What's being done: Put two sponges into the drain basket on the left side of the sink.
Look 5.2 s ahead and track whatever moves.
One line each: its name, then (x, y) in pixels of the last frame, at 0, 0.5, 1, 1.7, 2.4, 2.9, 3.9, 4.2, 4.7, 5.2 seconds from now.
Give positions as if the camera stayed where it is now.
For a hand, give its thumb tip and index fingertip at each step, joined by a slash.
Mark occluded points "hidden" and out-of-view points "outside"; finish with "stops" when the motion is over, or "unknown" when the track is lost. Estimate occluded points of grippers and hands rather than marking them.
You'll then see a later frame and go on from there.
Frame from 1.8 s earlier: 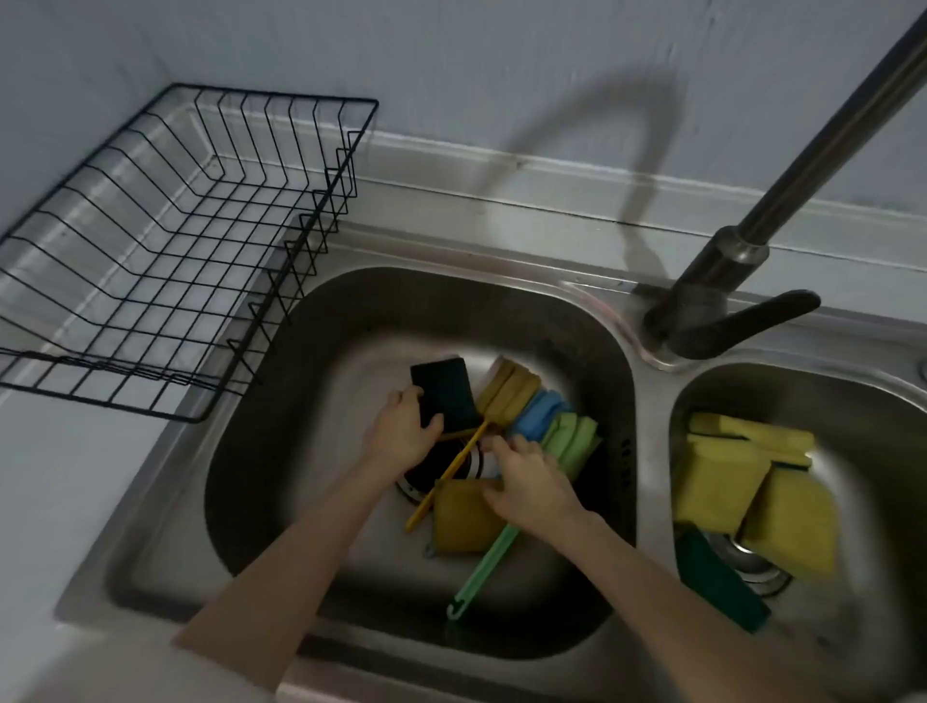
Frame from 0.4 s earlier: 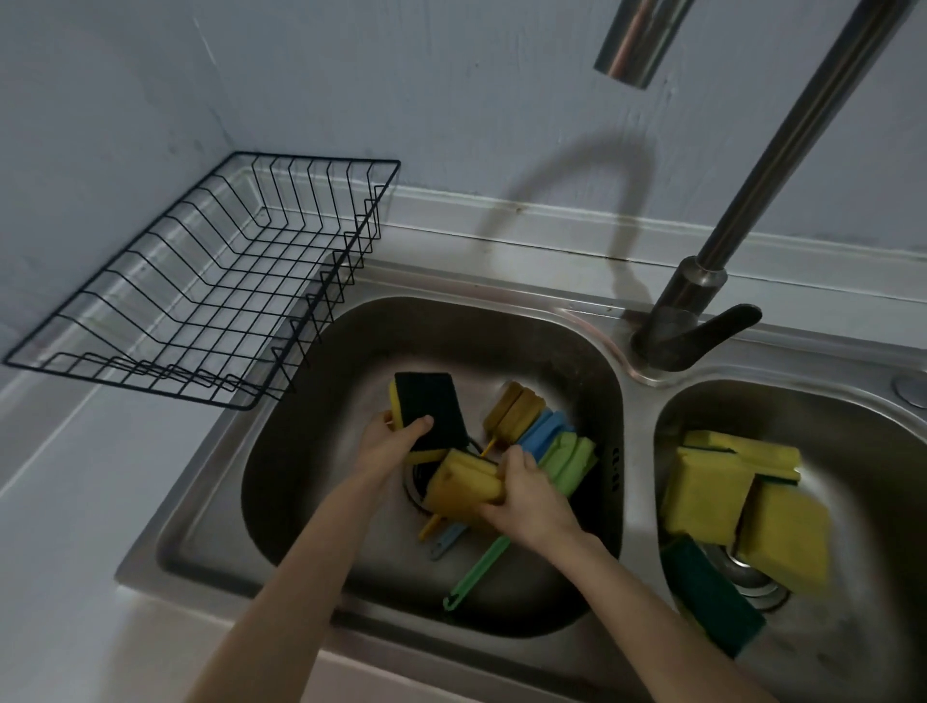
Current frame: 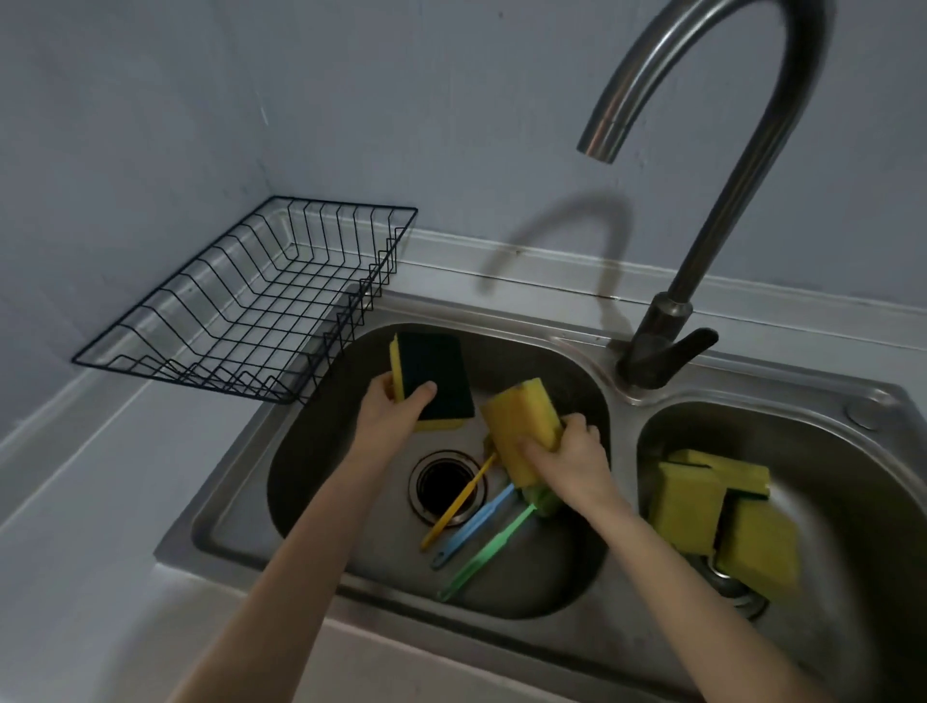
yellow and green sponge: (432, 378) (362, 297) (245, 291) (289, 317) (302, 318) (306, 304) (278, 283) stops
yellow and green sponge: (523, 428) (412, 299) (253, 259) (310, 249) (292, 250) (303, 252) stops
left hand: (430, 382)/(401, 370) (316, 295)/(304, 284) (168, 280)/(167, 275) (240, 296)/(221, 276) (254, 294)/(253, 297) (265, 278)/(275, 281) (224, 270)/(242, 259) (252, 306)/(268, 274) (442, 412)/(454, 382) (664, 522)/(664, 489)
right hand: (517, 435)/(551, 416) (413, 305)/(413, 292) (243, 258)/(270, 244) (298, 259)/(321, 227) (281, 250)/(294, 217) (290, 271)/(313, 276) (285, 265)/(303, 249) (326, 314)/(342, 287) (486, 430)/(500, 392) (698, 497)/(698, 463)

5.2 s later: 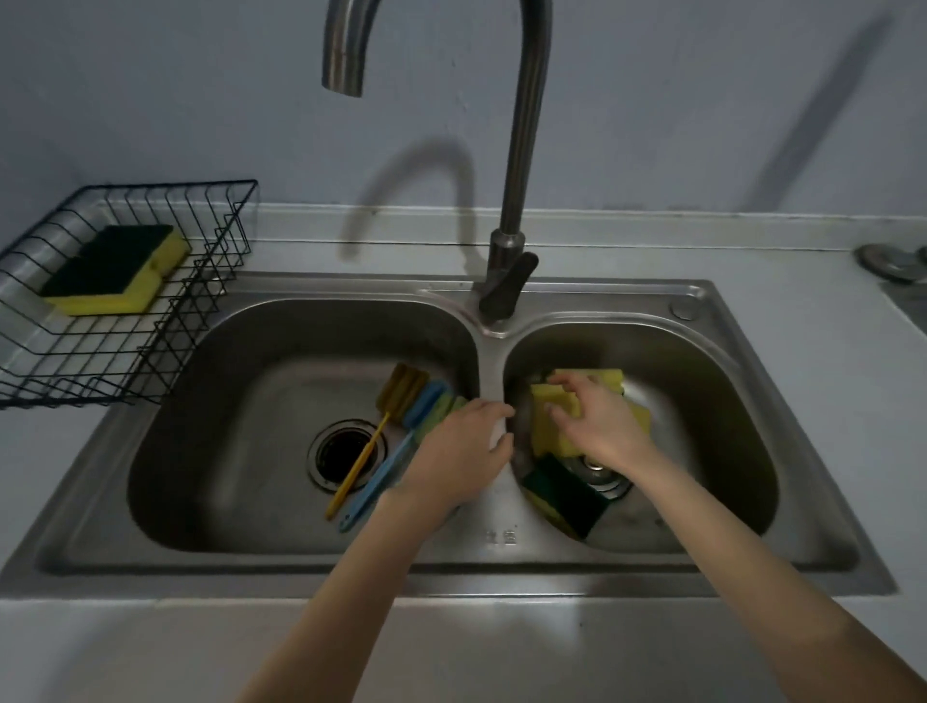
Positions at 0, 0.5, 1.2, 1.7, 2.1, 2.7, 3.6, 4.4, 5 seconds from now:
yellow and green sponge: (563, 497) (589, 498) (585, 504) (582, 494) (573, 457) (333, 411) (36, 364) outside (9, 369)
yellow and green sponge: (634, 422) (620, 425) (617, 426) (617, 416) (618, 388) (418, 349) (112, 282) (27, 294) (57, 313)
left hand: (512, 430)/(515, 403) (578, 471)/(564, 448) (576, 493)/(552, 464) (585, 468)/(556, 437) (560, 428)/(535, 401) (288, 392)/(268, 371) outside outside outside
right hand: (544, 403)/(546, 375) (586, 445)/(615, 417) (588, 440)/(612, 412) (608, 426)/(636, 397) (603, 391)/(657, 353) (405, 351)/(456, 300) (59, 273)/(88, 197) outside/(6, 262) (42, 329)/(30, 283)

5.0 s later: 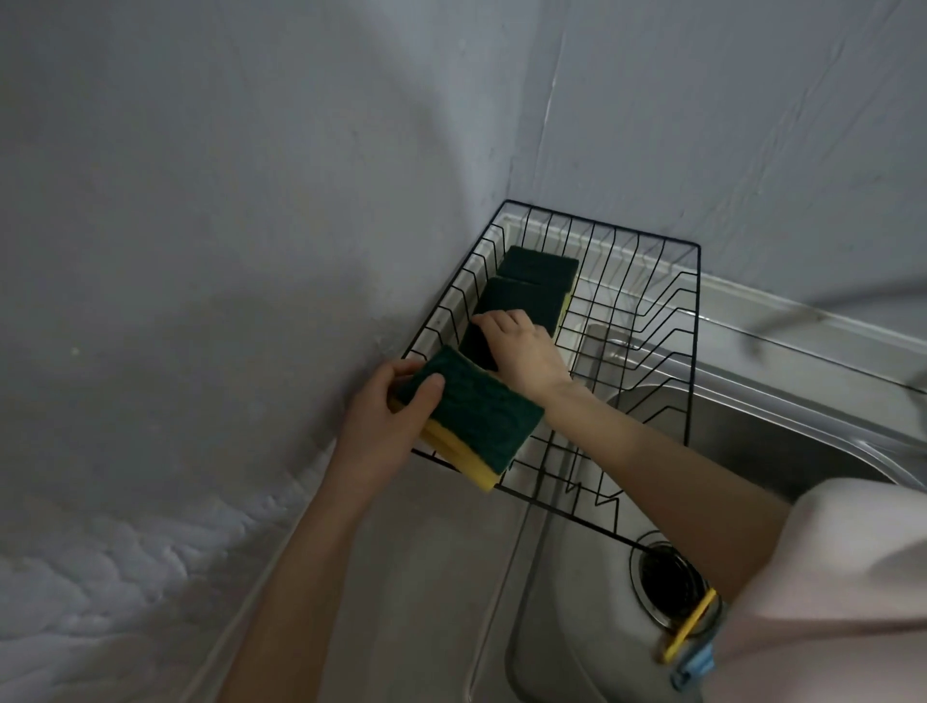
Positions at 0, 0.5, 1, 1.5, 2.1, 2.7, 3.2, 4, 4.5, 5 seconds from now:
yellow and green sponge: (472, 415) (480, 380) (494, 406) (486, 413) (502, 417) stops
yellow and green sponge: (485, 345) (514, 357) stops
left hand: (430, 369)/(423, 352) (445, 347)/(423, 333) (462, 380)/(451, 372) (462, 387)/(449, 389) (505, 381)/(495, 348) (879, 556)/(849, 489) outside outside outside outside
right hand: (476, 362)/(473, 307) (539, 338)/(527, 340) (519, 404)/(537, 379) (506, 409)/(535, 385) (567, 400)/(580, 351) (890, 567)/(891, 491) outside outside outside outside

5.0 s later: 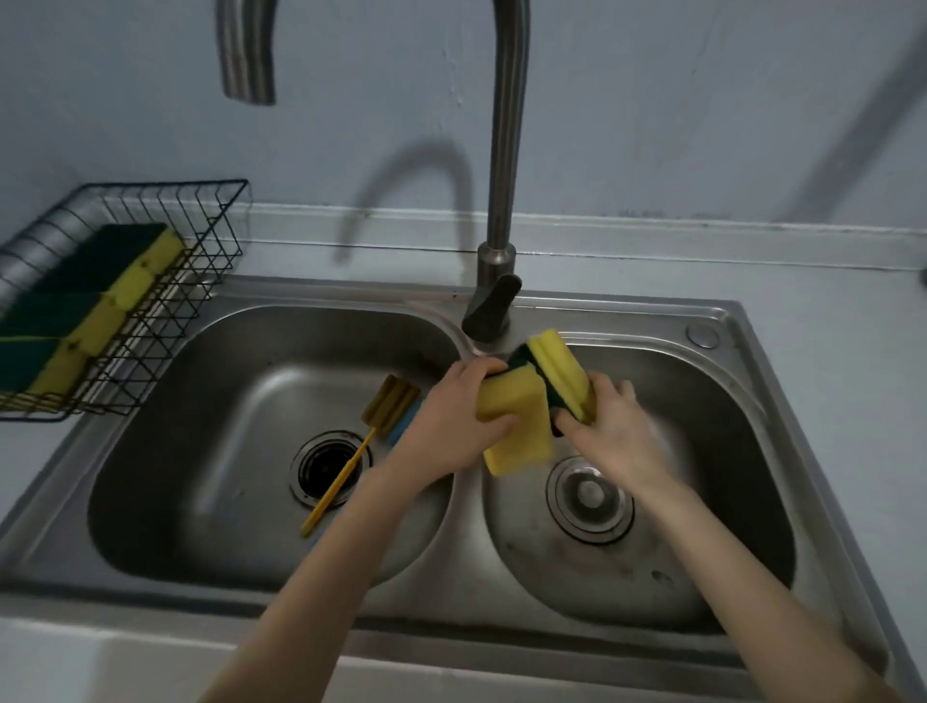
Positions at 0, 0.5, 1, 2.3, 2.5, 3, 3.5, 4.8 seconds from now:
yellow and green sponge: (514, 419) (307, 423) (55, 391) outside outside outside (20, 244) (66, 252)
yellow and green sponge: (555, 377) (403, 369) (230, 339) (133, 216) (139, 224) (107, 216) stops
left hand: (519, 410)/(506, 353) (299, 423)/(266, 359) (78, 407)/(9, 349) outside outside outside (44, 259)/(35, 214) (12, 280)/(29, 236)
right hand: (553, 410)/(576, 368) (400, 384)/(422, 336) (126, 410)/(216, 330) (98, 234)/(112, 181) (109, 237)/(120, 189) (56, 190)/(102, 184) (51, 227)/(63, 246) (87, 282)/(96, 235)

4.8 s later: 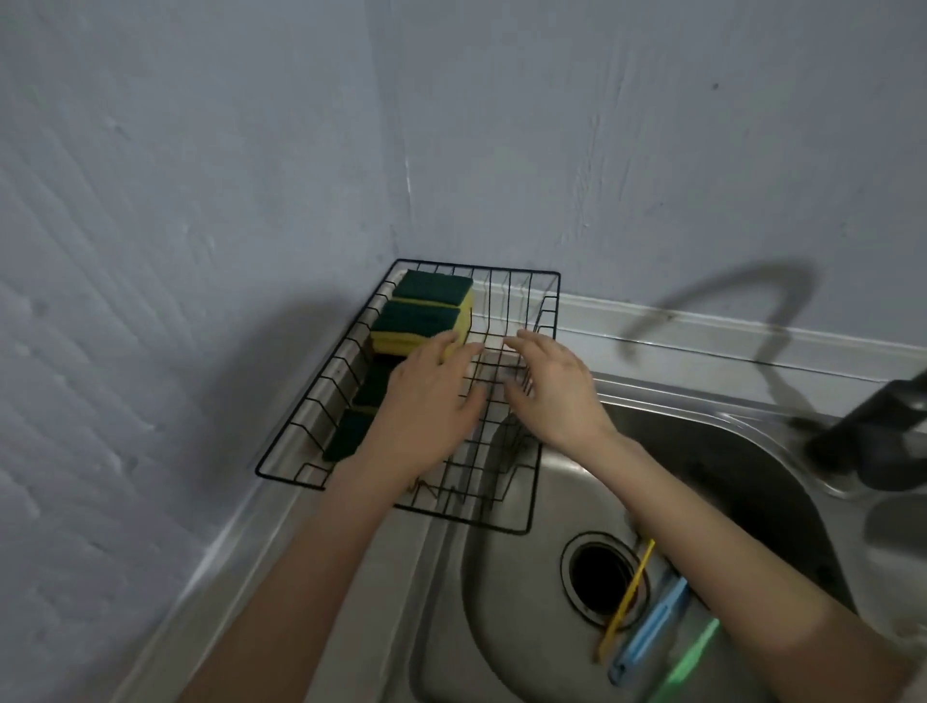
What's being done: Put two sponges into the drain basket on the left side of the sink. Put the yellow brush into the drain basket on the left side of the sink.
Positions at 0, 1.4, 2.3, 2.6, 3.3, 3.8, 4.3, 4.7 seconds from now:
yellow sponge brush: (642, 568) (647, 555) (702, 489) (719, 426) (640, 302) (566, 283) (555, 305) (571, 298)
left hand: (482, 379)/(481, 333) (623, 624)/(607, 622) (655, 517)/(648, 487) (678, 525)/(652, 452) (561, 347)/(549, 309) (509, 306)/(504, 279) (517, 318)/(510, 292) (587, 304)/(580, 279)
right hand: (507, 378)/(505, 331) (646, 592)/(619, 578) (710, 484)/(699, 476) (758, 410)/(739, 419) (746, 226)/(741, 235) (630, 237)/(612, 242) (612, 296)/(603, 295) (658, 334)/(638, 325)

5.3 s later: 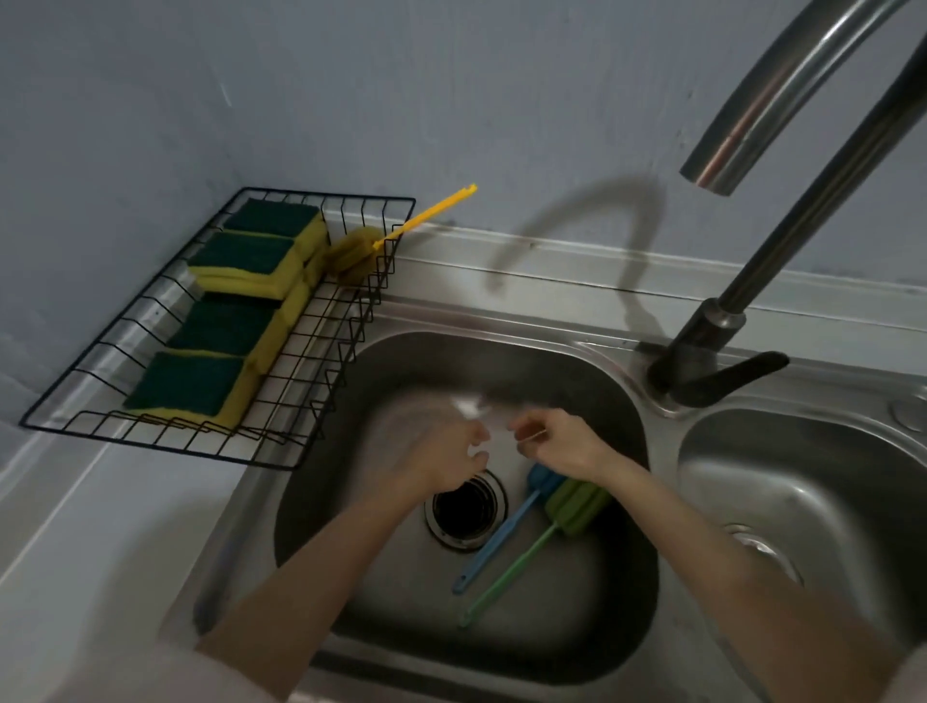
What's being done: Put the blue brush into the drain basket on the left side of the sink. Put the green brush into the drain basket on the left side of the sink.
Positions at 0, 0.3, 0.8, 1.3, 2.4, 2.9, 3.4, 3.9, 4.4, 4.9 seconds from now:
blue sponge brush: (517, 515) (517, 515) (519, 513) (518, 476) (505, 300) (399, 247) (402, 270) (398, 271) (384, 275) (384, 275)
green sponge brush: (540, 541) (540, 541) (540, 541) (540, 541) (540, 541) (540, 541) (540, 541) (540, 541) (540, 541) (498, 517)
left hand: (483, 455)/(484, 440) (483, 521)/(479, 514) (485, 550)/(482, 551) (475, 499)/(472, 493) (428, 379)/(430, 333) (321, 284)/(328, 246) (332, 294)/(346, 267) (332, 284)/(334, 246) (450, 402)/(457, 391) (465, 542)/(461, 536)
right hand: (519, 448)/(506, 430) (518, 487)/(499, 475) (518, 517)/(497, 506) (506, 483)/(494, 469) (497, 279)/(502, 282) (455, 209)/(440, 210) (442, 241)/(425, 238) (452, 277)/(437, 251) (493, 419)/(477, 404) (502, 515)/(483, 500)

